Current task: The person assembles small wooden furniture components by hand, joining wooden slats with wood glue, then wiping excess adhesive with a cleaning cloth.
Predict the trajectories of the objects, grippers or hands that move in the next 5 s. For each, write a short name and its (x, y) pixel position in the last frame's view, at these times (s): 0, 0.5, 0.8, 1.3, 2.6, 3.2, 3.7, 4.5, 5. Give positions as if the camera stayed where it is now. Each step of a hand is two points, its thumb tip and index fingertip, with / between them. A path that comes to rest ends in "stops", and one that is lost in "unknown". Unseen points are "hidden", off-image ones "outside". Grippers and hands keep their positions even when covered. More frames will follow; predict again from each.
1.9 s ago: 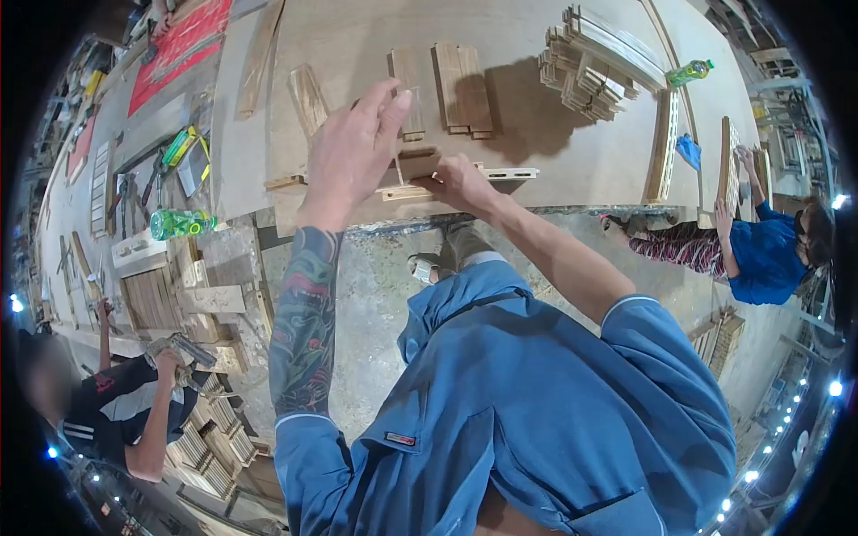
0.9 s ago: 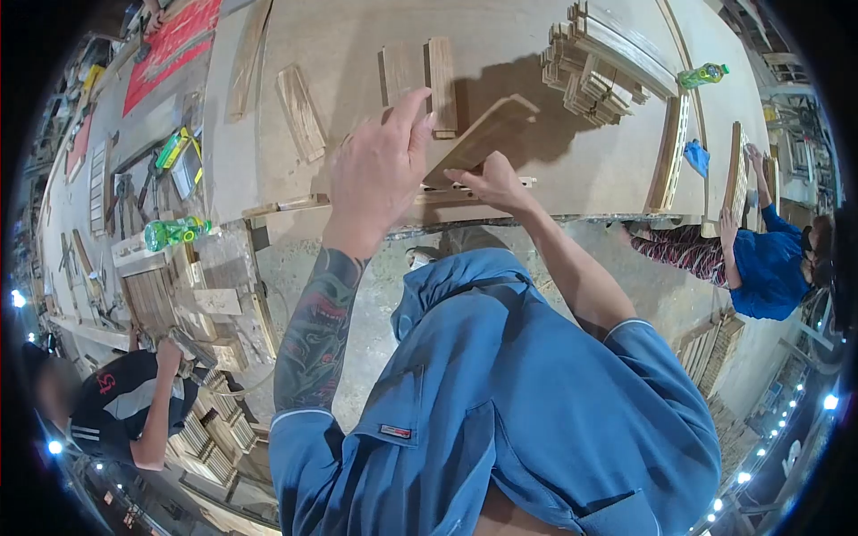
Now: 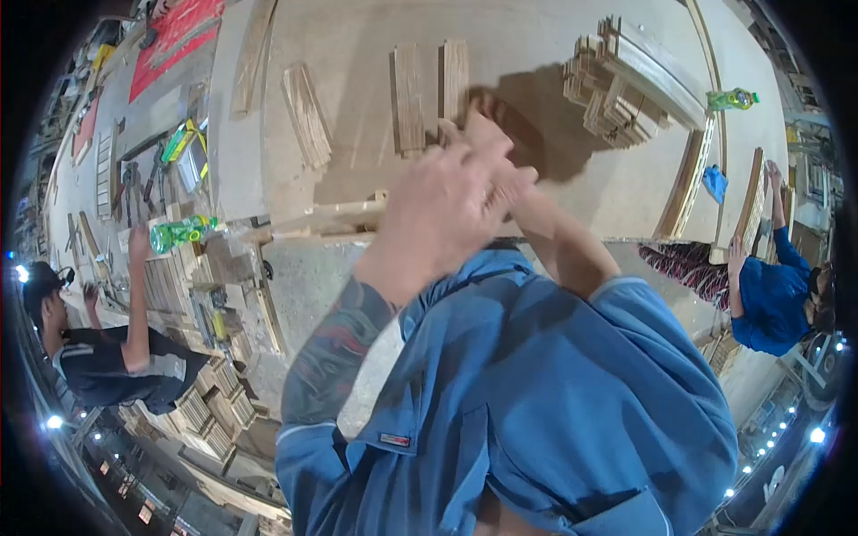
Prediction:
short wooden slat: (454, 83) (508, 161) (511, 179) hidden hidden hidden hidden (484, 212) hidden
short wooden slat: (306, 115) (306, 115) (306, 115) (306, 115) (564, 176) (539, 200) (539, 214) (526, 202) (570, 278)
short wooden slat: (409, 98) (409, 98) (409, 98) (409, 98) (409, 98) (409, 98) (409, 98) (409, 98) (466, 112)
left hand: (528, 183)/(499, 154) (490, 179)/(450, 164) (485, 175)/(448, 160) (589, 223)/(561, 173) (481, 160)/(456, 151) (486, 164)/(457, 146) (494, 159)/(458, 140) (640, 231)/(622, 180) (516, 244)/(519, 228)
right hand: (448, 129)/(475, 113) (481, 201)/(482, 187) (476, 217)/(479, 203) (459, 163)/(463, 149) (536, 196)/(531, 191) (520, 209)/(514, 199) (521, 217)/(513, 207) (451, 131)/(457, 101) (483, 141)/(488, 122)

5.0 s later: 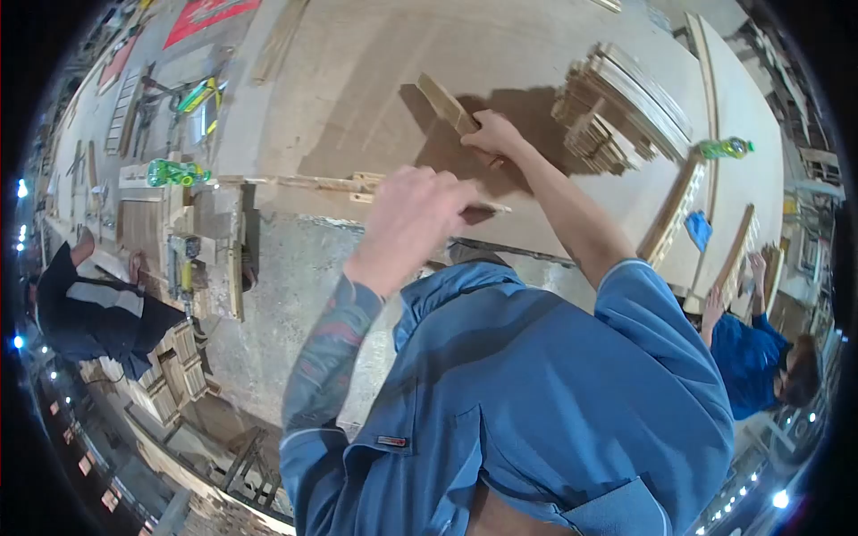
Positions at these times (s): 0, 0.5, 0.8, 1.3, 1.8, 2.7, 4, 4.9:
slotted wooden rail: (392, 194) (392, 194) (392, 194) (362, 182) (333, 65) outside outside hidden
short wooden slat: hidden hidden hidden hidden (355, 104) outside outside hidden
short wooden slat: hidden hidden hidden hidden (379, 93) outside outside hidden
short wooden slat: (483, 209) (477, 180) (477, 180) (437, 123) (406, 84) outside outside hidden
short wooden slat: (450, 110) (533, 205) (512, 215) (493, 193) (427, 66) hidden hidden hidden
slotted wooden rail: (678, 212) (678, 212) (678, 212) (678, 212) (678, 212) (671, 218) (340, 46) (356, 25)
slotted wooden rail: hidden hidden hidden hidden (665, 207) (685, 225) hidden (406, 198)
left hand: (462, 219)/(467, 203) (470, 215)/(462, 199) (471, 217)/(469, 197) (257, 296)/(279, 256) (322, 146)/(333, 138) (575, 236)/(574, 222) (281, 125)/(278, 112) (569, 65)/(558, 36)
right hand: (463, 143)/(473, 128) (506, 214)/(506, 201) (497, 218)/(494, 205) (500, 203)/(498, 187) (527, 227)/(528, 219) (647, 262)/(662, 272) (466, 213)/(489, 172) (655, 160)/(652, 166)

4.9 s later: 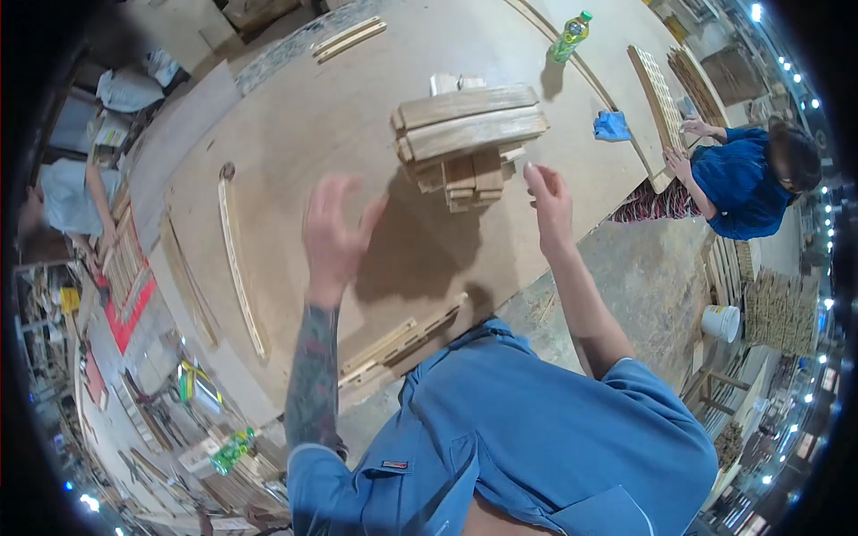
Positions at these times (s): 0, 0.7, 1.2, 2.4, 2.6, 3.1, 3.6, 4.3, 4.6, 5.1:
bundle of wooden slats: (463, 107) (319, 240) (304, 272) (303, 297) (306, 293) hidden hidden hidden hidden hidden
bundle of wooden slats: (472, 134) (380, 225) (343, 242) (359, 253) (368, 246) (376, 241) stops
short wooden slat: hidden hidden hidden (281, 315) (284, 311) (294, 355) (284, 459) hidden hidden hidden
short wooden slat: hidden hidden hidden hidden hidden hidden (285, 450) (294, 318) (300, 348) (305, 413)
left hand: (385, 204)/(354, 181) (310, 266)/(322, 263) (332, 287)/(302, 291) (286, 314)/(275, 315) (286, 315)/(274, 313) (296, 349)/(288, 332) (244, 461)/(231, 438) (284, 413)/(275, 403) (287, 419)/(278, 409) (268, 428)/(275, 402)
right hand: (522, 172)/(526, 167) (379, 179)/(394, 164) (349, 277)/(361, 245) (368, 234)/(388, 217) (383, 237)/(402, 207) (320, 376)/(307, 349) (314, 409)/(316, 396) (283, 282)/(277, 261) (283, 301)/(283, 271) (323, 400)/(320, 388)

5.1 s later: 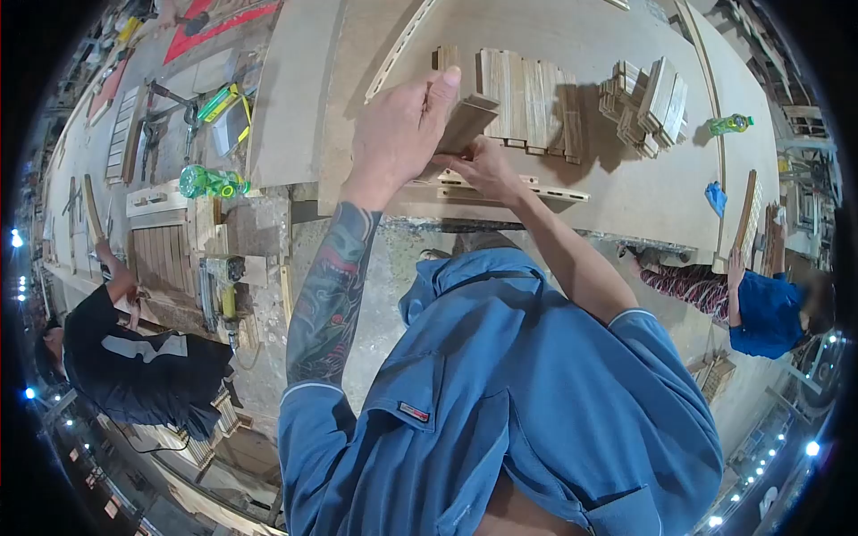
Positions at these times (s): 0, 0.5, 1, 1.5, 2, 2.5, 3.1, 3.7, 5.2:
short wooden slat: (465, 125) hidden hidden hidden (404, 162) stops
short wooden slat: (446, 62) (446, 62) (428, 79) (488, 144) hidden hidden hidden hidden hidden
short wooden slat: (493, 87) (493, 87) (493, 87) (493, 87) (493, 87) (436, 87) (491, 140) hidden hidden
short wooden slat: hidden hidden hidden hidden hidden (551, 91) (551, 91) (551, 91) (509, 167)
left hand: (454, 75)/(445, 87) (481, 125)/(463, 125) (464, 107)/(438, 110) (462, 109)/(443, 114) (546, 148)/(520, 129) (462, 100)/(439, 96) (466, 110)/(430, 130) (542, 138)/(512, 130) (531, 98)/(506, 105)
right hand: (437, 160)/(437, 151) (428, 182)/(425, 170) (439, 115)/(453, 104) (464, 175)/(462, 162) (455, 185)/(451, 172) (455, 135)/(455, 102) (469, 165)/(468, 149) (463, 190)/(458, 180) (492, 189)/(484, 174)

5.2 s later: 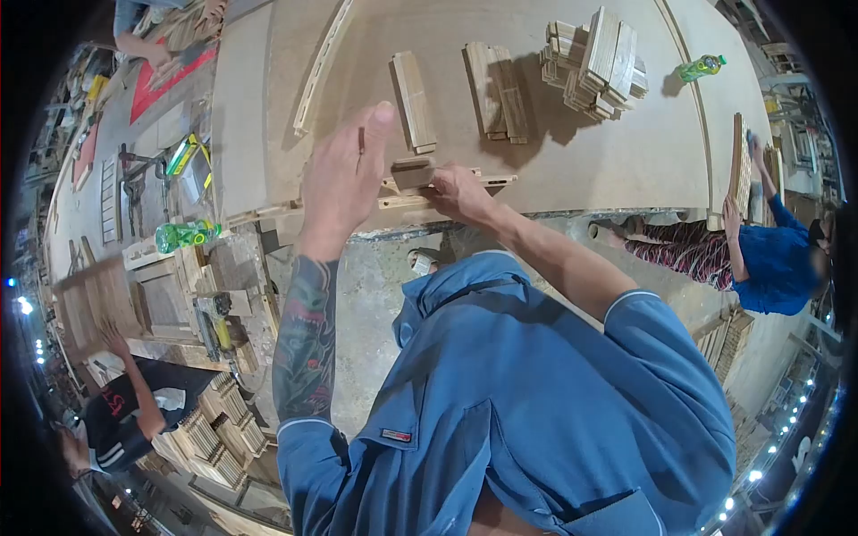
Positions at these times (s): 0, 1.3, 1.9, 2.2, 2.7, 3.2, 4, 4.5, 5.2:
short wooden slat: (413, 174) hidden hidden hidden hidden (397, 183) stops
short wooden slat: (484, 90) (479, 135) hidden hidden hidden hidden hidden hidden (463, 175)
short wooden slat: (414, 102) (414, 102) (414, 102) (398, 95) (521, 113) (504, 173) hidden hidden hidden
short wooden slat: (509, 94) (509, 94) (509, 94) (509, 94) (509, 94) (509, 94) (521, 82) (529, 155) hidden
left hand: (387, 108)/(385, 116) (440, 123)/(423, 118) (524, 137)/(495, 111) (523, 117)/(504, 95) (493, 119)/(474, 110) (551, 114)/(517, 98) (545, 122)/(514, 126) (550, 116)/(515, 117) (627, 166)/(595, 135)
right hand: (420, 194)/(408, 181) (452, 171)/(450, 163) (450, 187)/(448, 175) (427, 140)/(434, 130) (490, 150)/(485, 140) (482, 188)/(474, 175) (512, 130)/(513, 130) (514, 181)/(508, 171) (505, 178)/(500, 165)

